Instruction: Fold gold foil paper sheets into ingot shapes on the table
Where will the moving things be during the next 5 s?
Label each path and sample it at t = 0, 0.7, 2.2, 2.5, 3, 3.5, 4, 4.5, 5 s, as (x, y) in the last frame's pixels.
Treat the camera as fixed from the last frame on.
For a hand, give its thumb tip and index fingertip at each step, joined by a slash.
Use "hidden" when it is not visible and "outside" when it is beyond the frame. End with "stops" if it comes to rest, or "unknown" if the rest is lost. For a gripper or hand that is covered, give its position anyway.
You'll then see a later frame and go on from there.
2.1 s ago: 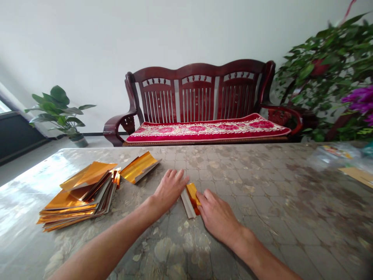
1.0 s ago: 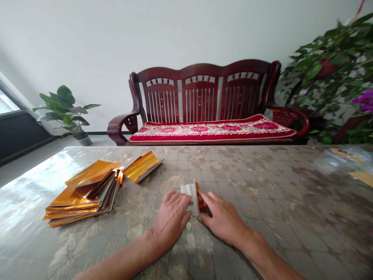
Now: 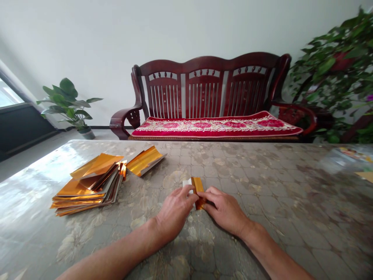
left hand: (190, 202)/(199, 200) (188, 202)/(192, 201) (190, 204)/(194, 206) (189, 203)/(190, 202) (190, 201)/(191, 198) (191, 201)/(191, 204) (189, 204)/(188, 204) (189, 210)/(189, 207) (189, 203)/(191, 204)
right hand: (205, 203)/(196, 195) (206, 208)/(197, 190) (202, 199)/(197, 185) (200, 200)/(195, 187) (203, 204)/(193, 195) (204, 203)/(193, 198) (199, 205)/(196, 206) (197, 200)/(198, 204) (198, 202)/(195, 202)

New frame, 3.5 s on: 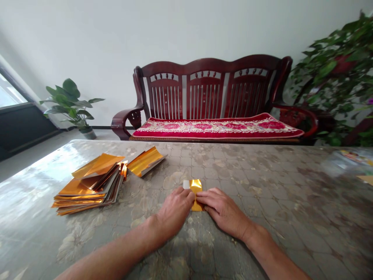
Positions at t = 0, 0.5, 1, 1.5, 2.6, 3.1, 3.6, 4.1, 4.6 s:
left hand: (191, 202)/(191, 205) (189, 205)/(188, 205) (189, 211)/(189, 208) (189, 204)/(191, 205) (188, 204)/(187, 208) (189, 198)/(184, 201) (176, 202)/(186, 205) (177, 207)/(185, 212) (183, 214)/(183, 216)
right hand: (204, 204)/(193, 199) (199, 206)/(196, 207) (197, 201)/(198, 205) (198, 203)/(195, 203) (197, 194)/(198, 201) stops

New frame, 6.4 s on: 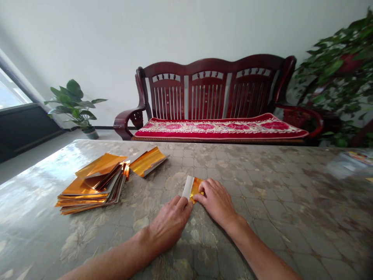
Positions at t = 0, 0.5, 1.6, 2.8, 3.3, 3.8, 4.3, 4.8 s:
left hand: (184, 215)/(193, 210) (186, 217)/(194, 210) (189, 212)/(196, 206) (187, 222)/(198, 201) (187, 223)/(198, 200) (187, 226)/(198, 200) stops
right hand: (196, 194)/(200, 193) (208, 181)/(207, 184) (199, 186)/(194, 188) (199, 185)/(192, 184) (199, 186)/(191, 186) (196, 187)/(191, 189) (195, 188)/(190, 180) (193, 190)/(188, 183)

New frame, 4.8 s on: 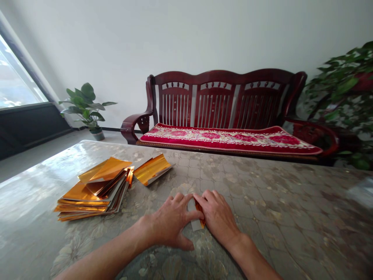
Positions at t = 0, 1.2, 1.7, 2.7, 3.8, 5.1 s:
left hand: (190, 252)/(204, 218) (188, 250)/(206, 219) (195, 231)/(200, 206) (194, 224)/(198, 206) (195, 225)/(199, 206) (194, 229)/(200, 209)
right hand: (199, 205)/(194, 196) (206, 206)/(201, 206) (204, 213)/(198, 209) (202, 225)/(199, 224) (198, 225)/(199, 227) (200, 223)/(198, 221)

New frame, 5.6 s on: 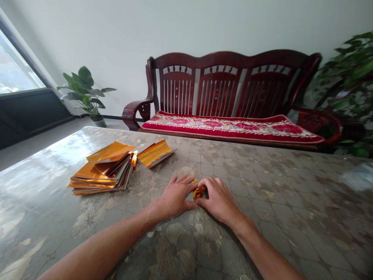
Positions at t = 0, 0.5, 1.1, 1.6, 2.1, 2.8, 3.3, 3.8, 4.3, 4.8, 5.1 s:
gold foil paper sheet: (198, 192) (197, 192) (198, 192) (195, 194) (197, 191) (197, 191) (198, 190) (201, 190) (201, 187) (203, 184) (205, 182)
left hand: (196, 208)/(201, 187) (196, 208)/(202, 185) (199, 205)/(203, 194) (181, 190)/(201, 191) (185, 196)/(197, 193) (188, 196)/(194, 193) unknown
right hand: (200, 197)/(199, 190) (202, 190)/(200, 187) (205, 189)/(201, 191) (203, 206)/(197, 191) (203, 203)/(198, 185) (200, 204)/(199, 185) (199, 204)/(199, 186) (208, 191)/(205, 192) (206, 197)/(206, 197) (212, 190)/(209, 192) (213, 187)/(211, 191)

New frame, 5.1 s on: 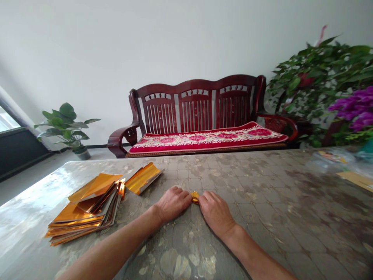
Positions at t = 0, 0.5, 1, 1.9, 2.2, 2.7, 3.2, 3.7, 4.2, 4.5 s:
left hand: (190, 201)/(188, 202) (191, 197)/(189, 199) (194, 196)/(192, 197) (191, 201)/(194, 206) (190, 201)/(190, 206) (190, 197)/(192, 198) (187, 205)/(191, 204) (187, 206)/(189, 206) (186, 200)/(186, 202) (186, 200)/(187, 202)
right hand: (202, 201)/(201, 205) (205, 197)/(204, 202) (207, 194)/(206, 201) (202, 201)/(202, 207) (200, 196)/(196, 195) (201, 199)/(197, 199) (202, 205)/(197, 204) (199, 202)/(197, 204) (201, 194)/(199, 197) (203, 192)/(199, 189)

